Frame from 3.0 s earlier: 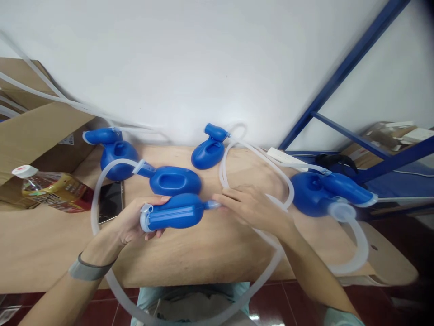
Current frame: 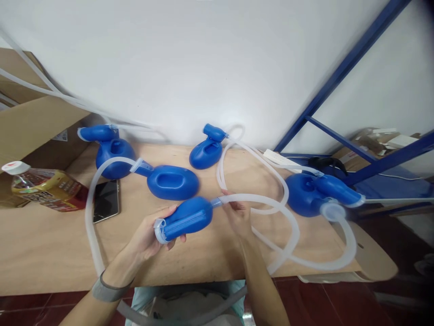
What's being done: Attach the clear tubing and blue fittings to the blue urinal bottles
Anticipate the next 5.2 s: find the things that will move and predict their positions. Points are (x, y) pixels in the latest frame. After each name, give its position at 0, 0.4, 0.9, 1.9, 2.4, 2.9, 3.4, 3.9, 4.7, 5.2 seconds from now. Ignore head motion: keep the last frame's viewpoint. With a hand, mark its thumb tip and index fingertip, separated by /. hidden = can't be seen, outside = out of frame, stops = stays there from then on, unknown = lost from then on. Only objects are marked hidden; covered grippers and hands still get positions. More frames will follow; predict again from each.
blue urinal receiver cup with handle: (187, 219) (190, 220) (192, 222) (196, 227) (192, 226) (107, 181) (149, 175) (169, 144) (140, 131) (140, 131)
blue urinal bottle: (172, 182) (172, 182) (172, 182) (172, 182) (172, 182) (172, 182) (173, 184) (181, 171) (148, 151) (143, 157)
long clear tube: (217, 312) (216, 310) (217, 313) (217, 314) (215, 315) (191, 229) (173, 143) (184, 118) (195, 126) (202, 131)
blue urinal bottle: (205, 154) (205, 154) (205, 154) (205, 154) (205, 154) (205, 154) (205, 154) (205, 154) (207, 153) (210, 200)
blue urinal receiver cup with handle: (214, 132) (214, 132) (214, 132) (214, 132) (214, 132) (214, 132) (214, 132) (214, 132) (214, 132) (211, 167)
long clear tube: (268, 166) (268, 166) (268, 166) (268, 166) (268, 166) (268, 166) (268, 166) (268, 166) (268, 166) (307, 181)
right hand: (220, 199)/(216, 191) (222, 199)/(209, 197) (224, 206)/(214, 189) (222, 211)/(222, 206) (217, 207)/(216, 209) (241, 198)/(239, 190) (184, 183)/(191, 167) (184, 181)/(193, 167) (196, 165)/(198, 152) (217, 215)/(212, 197)

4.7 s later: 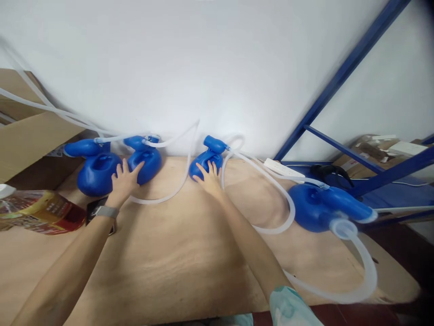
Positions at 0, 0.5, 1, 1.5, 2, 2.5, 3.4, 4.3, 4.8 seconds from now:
blue urinal bottle: (145, 165) (140, 173) stops
long clear tube: (193, 138) (200, 146) stops
blue urinal bottle: (205, 166) (210, 222) (211, 224) (210, 224) (214, 214) (208, 206) stops
blue urinal receiver cup with handle: (215, 144) (210, 186) (210, 189) (208, 191) (198, 195) (190, 224) (207, 272) (206, 247) (215, 249)
long clear tube: (275, 181) (314, 200) (311, 203) (300, 199) (302, 203) (302, 201) (278, 204) (320, 205) (299, 194)
translucent cap with strap: hidden (193, 185) (195, 190) (193, 194) (181, 192) (178, 220) hidden (153, 207) (153, 207)
white plastic ring: hidden hidden hidden hidden hidden hidden (196, 267) (191, 236) (180, 237)
left hand: (139, 183)/(141, 162) (192, 193)/(184, 170) (205, 198)/(200, 183) (205, 203)/(204, 191) (194, 208)/(192, 201) (189, 242)/(186, 232) unknown
right hand: (194, 177)/(197, 164) (218, 235)/(212, 214) (211, 236)/(211, 212) (210, 235)/(211, 212) (215, 222)/(215, 202) (196, 227)/(195, 196) (224, 254)/(211, 243) (211, 240)/(205, 216) (223, 246)/(214, 222)

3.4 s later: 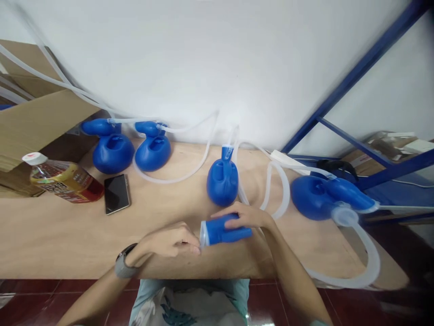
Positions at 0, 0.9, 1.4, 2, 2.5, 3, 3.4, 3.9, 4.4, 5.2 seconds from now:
blue urinal bottle: (222, 182) (222, 182) (222, 182) (222, 182) (219, 184) (223, 202) (229, 203) (232, 198) (228, 195) (224, 198)
blue urinal receiver cup with handle: (222, 229) (220, 212) (226, 215) (238, 231) stops
long clear tube: (285, 186) (326, 188) (306, 179) (348, 193) (307, 171) (314, 172) stops
white plastic ring: (206, 234) (201, 210) (191, 210) hidden hidden (156, 190) stops
right hand: (231, 227)/(218, 219) (218, 217)/(213, 196) (229, 221)/(221, 202) (235, 178)/(235, 169) (213, 167)/(217, 158) (215, 194)/(205, 180) (216, 197)/(204, 180) (219, 198)/(209, 189) (217, 195)/(208, 182) (218, 197)/(208, 186)

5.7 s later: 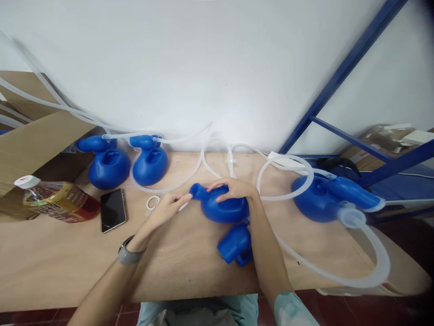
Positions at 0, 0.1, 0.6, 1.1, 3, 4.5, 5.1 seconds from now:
blue urinal receiver cup with handle: (234, 244) (234, 244) (240, 244) (204, 233) hidden (210, 238) (208, 231)
long clear tube: (310, 177) (310, 177) (310, 177) (290, 205) (295, 207) stops
white plastic ring: (184, 205) (177, 207) (178, 220) (180, 234) (180, 234) (191, 234) (192, 224)
left hand: (193, 195)/(177, 207) (185, 192)/(173, 209) (187, 229)/(183, 234) (198, 241)/(193, 221) unknown
right hand: (215, 203)/(206, 192) (214, 199)/(207, 188) (246, 258)/(233, 232) (206, 243)/(206, 223) (258, 212)/(235, 197) (222, 231)/(217, 222) (216, 230)/(222, 223)

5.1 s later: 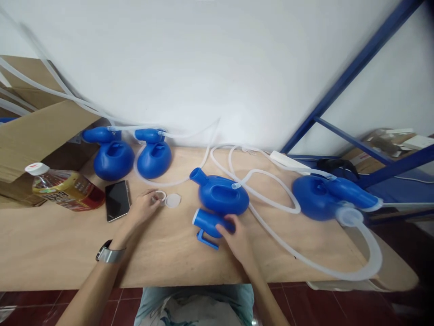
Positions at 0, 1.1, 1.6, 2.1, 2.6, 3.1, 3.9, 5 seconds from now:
blue urinal bottle: (222, 196) (221, 195) (220, 198) (219, 198) (219, 198) (220, 197) (225, 187) (225, 187)
blue urinal receiver cup with handle: (212, 224) (210, 225) (210, 225) (210, 225) (210, 225) (210, 225) (210, 225) (218, 234)
translucent cap with strap: (173, 200) (173, 200) hidden hidden hidden hidden (178, 184) (209, 222)
white plastic ring: (159, 197) (159, 197) (193, 181) (192, 181) (193, 182) (194, 182) (196, 171) (196, 171)
left hand: (159, 199)/(159, 201) (160, 194)/(161, 191) (192, 170)/(194, 174) (191, 175)/(198, 175) (202, 175)/(207, 171) (193, 176)/(202, 165) (179, 189)/(176, 180) (210, 236)/(209, 211)
right hand: (219, 223)/(224, 217) (216, 186)/(220, 179) (215, 192)/(218, 183) (215, 192)/(218, 184) (214, 195)/(216, 184) (215, 191)/(216, 182) (222, 221)/(219, 206) unknown

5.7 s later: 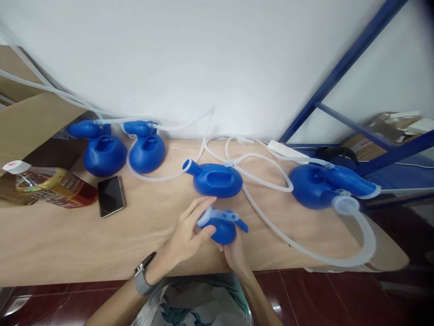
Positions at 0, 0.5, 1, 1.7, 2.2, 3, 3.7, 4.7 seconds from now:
blue urinal receiver cup with handle: (220, 227) (209, 224) (207, 219) (210, 216) (196, 211) (176, 198) (181, 217) (196, 224)
long clear tube: (290, 185) (290, 185) (290, 185) (290, 185) (290, 185) (288, 211) (295, 220) (304, 224)
translucent cap with strap: (205, 216) (197, 212) (194, 209) (200, 216) (183, 212) (146, 206) (147, 229) (161, 255)
left hand: (214, 225)/(214, 198) (210, 204)/(210, 214) (206, 204)/(206, 209) (212, 210)/(214, 206) (193, 215)/(193, 200) (161, 196)/(153, 186) (184, 234)/(170, 206) (186, 232)/(179, 222)

